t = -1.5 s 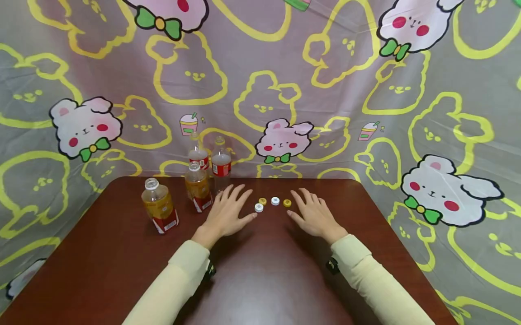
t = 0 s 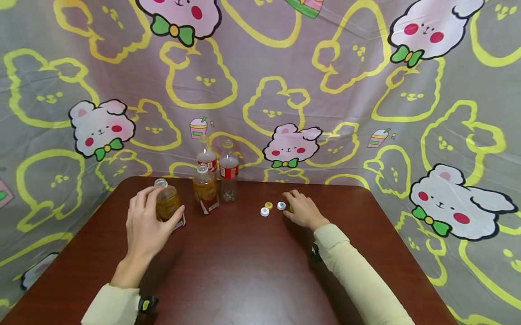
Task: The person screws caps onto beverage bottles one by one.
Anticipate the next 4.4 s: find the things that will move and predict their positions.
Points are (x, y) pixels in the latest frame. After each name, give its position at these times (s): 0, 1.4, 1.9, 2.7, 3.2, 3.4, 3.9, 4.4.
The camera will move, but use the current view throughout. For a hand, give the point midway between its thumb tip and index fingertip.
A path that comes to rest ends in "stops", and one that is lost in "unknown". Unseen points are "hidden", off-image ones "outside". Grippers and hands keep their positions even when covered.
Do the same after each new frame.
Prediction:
tea bottle with yellow and red label: (169, 205) (169, 206) (169, 207) (171, 205) (182, 204) (189, 205) (208, 204) (225, 211)
white bottle cap: (281, 206) (281, 206) (281, 206) (287, 199) (290, 196) (294, 195) (295, 197) (288, 204)
left hand: (172, 199) (166, 200) (165, 199) (168, 197) (183, 198) (191, 199) (211, 203) (228, 210)

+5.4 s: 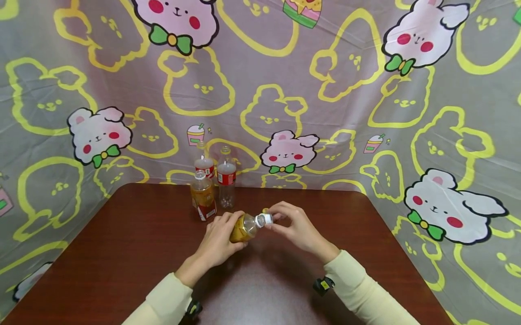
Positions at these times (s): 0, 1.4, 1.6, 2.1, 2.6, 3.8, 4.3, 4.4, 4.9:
white bottle cap: (268, 219) (269, 228) stops
left hand: (246, 230) (251, 234) (251, 234) (250, 237) (249, 240) (247, 237) stops
right hand: (265, 222) (265, 229) (265, 229) (265, 233) stops

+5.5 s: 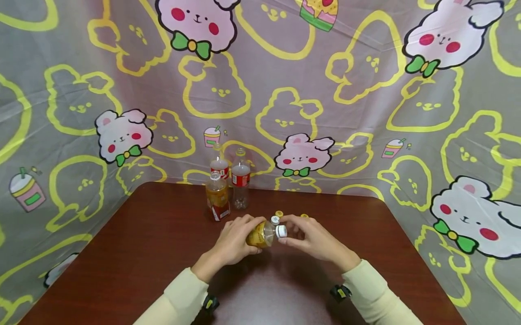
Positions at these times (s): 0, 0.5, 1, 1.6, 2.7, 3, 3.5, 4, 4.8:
tea bottle with yellow and red label: (256, 236) (256, 236) (255, 237) (254, 238) (251, 236) (251, 234) (250, 236) (236, 222) (199, 210)
white bottle cap: (282, 231) (280, 232) (280, 233) (280, 233) (278, 232) (278, 231) (276, 230) (252, 209) (197, 185)
left hand: (264, 236) (264, 236) (264, 239) (262, 239) (261, 236) (261, 235) (258, 236) (241, 221) (199, 201)
right hand: (279, 233) (279, 235) (280, 237) (277, 236) (276, 234) (275, 232) (277, 234) (289, 223) (281, 218)

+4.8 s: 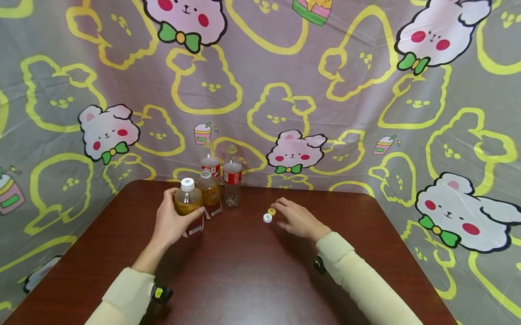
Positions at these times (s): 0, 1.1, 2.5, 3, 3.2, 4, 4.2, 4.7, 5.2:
tea bottle with yellow and red label: (190, 209) (170, 204) stops
tea bottle with yellow and red label: (209, 195) (209, 195) (209, 195) (209, 194) (209, 194) (213, 197) (215, 199) (229, 209) (244, 222)
white bottle cap: (187, 183) (163, 179) stops
white bottle cap: (267, 218) (268, 220) (272, 223) (275, 218) (276, 216) (282, 215) (283, 214) (284, 215) (279, 216)
left hand: (189, 200) (166, 194) (201, 191) (202, 193) (205, 193) (211, 197) (215, 200) (229, 211) (243, 224)
right hand: (273, 216) (265, 224) (268, 227) (270, 222) (270, 221) (277, 217) stops

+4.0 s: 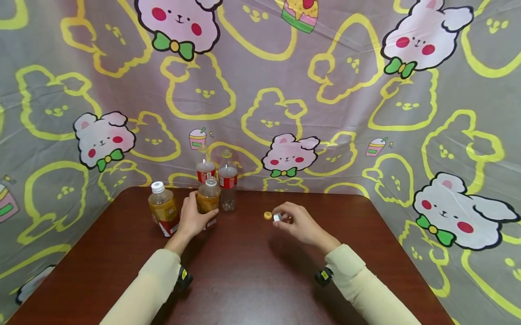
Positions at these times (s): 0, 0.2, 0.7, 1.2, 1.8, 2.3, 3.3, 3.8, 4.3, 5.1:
tea bottle with yellow and red label: (208, 201) (211, 203) (225, 212) (240, 225) (242, 232) stops
white bottle cap: (277, 218) (278, 217) (279, 217) (274, 218) (270, 226) stops
left hand: (207, 201) (211, 204) (224, 215) (238, 227) (243, 234) stops
right hand: (272, 220) (273, 220) (274, 220) (272, 222) (268, 228) (270, 231) (268, 232) (275, 229) (269, 231) (268, 230)

